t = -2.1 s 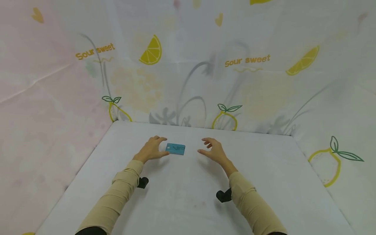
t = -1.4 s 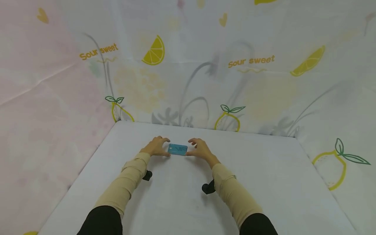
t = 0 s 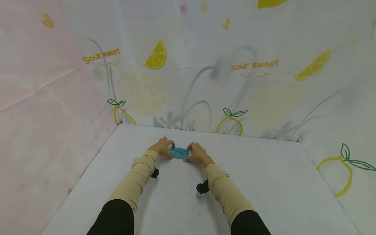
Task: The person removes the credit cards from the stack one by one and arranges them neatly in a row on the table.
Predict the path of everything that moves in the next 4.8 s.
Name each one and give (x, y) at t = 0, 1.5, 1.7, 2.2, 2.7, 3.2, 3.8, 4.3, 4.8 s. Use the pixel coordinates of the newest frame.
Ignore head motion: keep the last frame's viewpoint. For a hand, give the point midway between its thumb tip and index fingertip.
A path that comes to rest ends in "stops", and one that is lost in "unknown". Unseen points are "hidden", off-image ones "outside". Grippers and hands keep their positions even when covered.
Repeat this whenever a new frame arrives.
blue VIP card: (180, 153) (183, 151) (189, 150) (206, 153) (223, 159) (239, 167) (254, 175) (258, 179) (258, 181)
left hand: (170, 154) (174, 152) (179, 152) (195, 154) (212, 160) (228, 168) (243, 176) (247, 180) (248, 182)
right hand: (183, 155) (184, 152) (191, 151) (209, 154) (227, 160) (242, 168) (258, 177) (261, 182) (262, 184)

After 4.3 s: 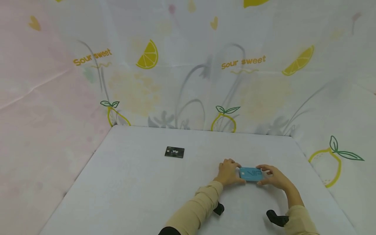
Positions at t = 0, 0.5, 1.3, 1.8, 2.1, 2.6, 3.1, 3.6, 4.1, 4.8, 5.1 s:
left hand: (241, 175) (242, 178) (241, 178) (241, 178) (241, 178) (240, 178) (241, 177) (238, 173) (235, 168) (222, 163) (219, 162)
right hand: (255, 177) (255, 179) (255, 180) (255, 181) (255, 181) (255, 181) (254, 178) (252, 174) (248, 171) (242, 167) (239, 165)

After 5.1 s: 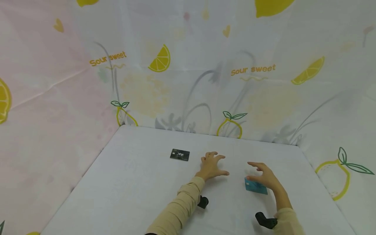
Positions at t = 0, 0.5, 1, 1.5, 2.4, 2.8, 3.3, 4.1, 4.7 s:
left hand: (224, 166) (214, 162) (206, 159) (199, 158) (184, 157) (180, 158) (177, 158) (174, 157) (170, 155)
right hand: (245, 170) (237, 168) (231, 165) (227, 164) (215, 163) (209, 162) (204, 159) (196, 157) (191, 156)

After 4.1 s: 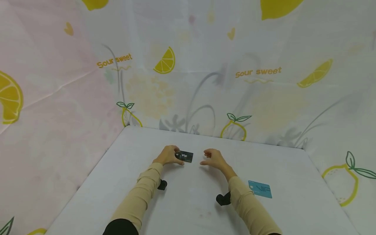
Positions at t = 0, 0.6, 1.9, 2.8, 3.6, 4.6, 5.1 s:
right hand: (199, 159) (195, 157) (187, 159) stops

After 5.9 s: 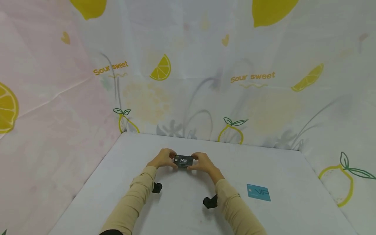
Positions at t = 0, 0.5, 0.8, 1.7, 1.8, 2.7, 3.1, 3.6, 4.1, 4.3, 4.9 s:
black VIP card: (183, 161) (187, 161) (188, 161) (194, 164) (195, 165) (203, 168) (206, 170) (210, 173) (216, 175) (218, 176) (222, 178)
left hand: (173, 162) (176, 162) (178, 163) (184, 166) (186, 166) (193, 170) (196, 172) (200, 174) (206, 177) (208, 178) (212, 179)
right hand: (186, 163) (189, 163) (191, 164) (198, 167) (199, 167) (207, 171) (209, 172) (214, 175) (221, 178) (223, 179) (227, 180)

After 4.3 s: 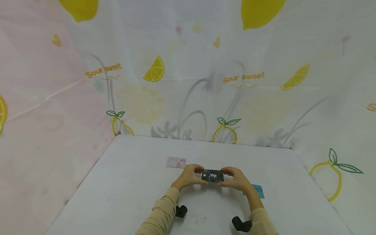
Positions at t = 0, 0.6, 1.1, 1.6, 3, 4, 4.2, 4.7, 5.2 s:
black VIP card: (213, 176) (216, 177) (221, 179) (225, 181) (227, 183) (226, 184) stops
left hand: (203, 178) (206, 179) (211, 181) (215, 183) stops
right hand: (217, 178) (221, 179) (225, 181) (230, 183) (231, 185) (230, 187) (231, 188) (231, 186) (233, 183)

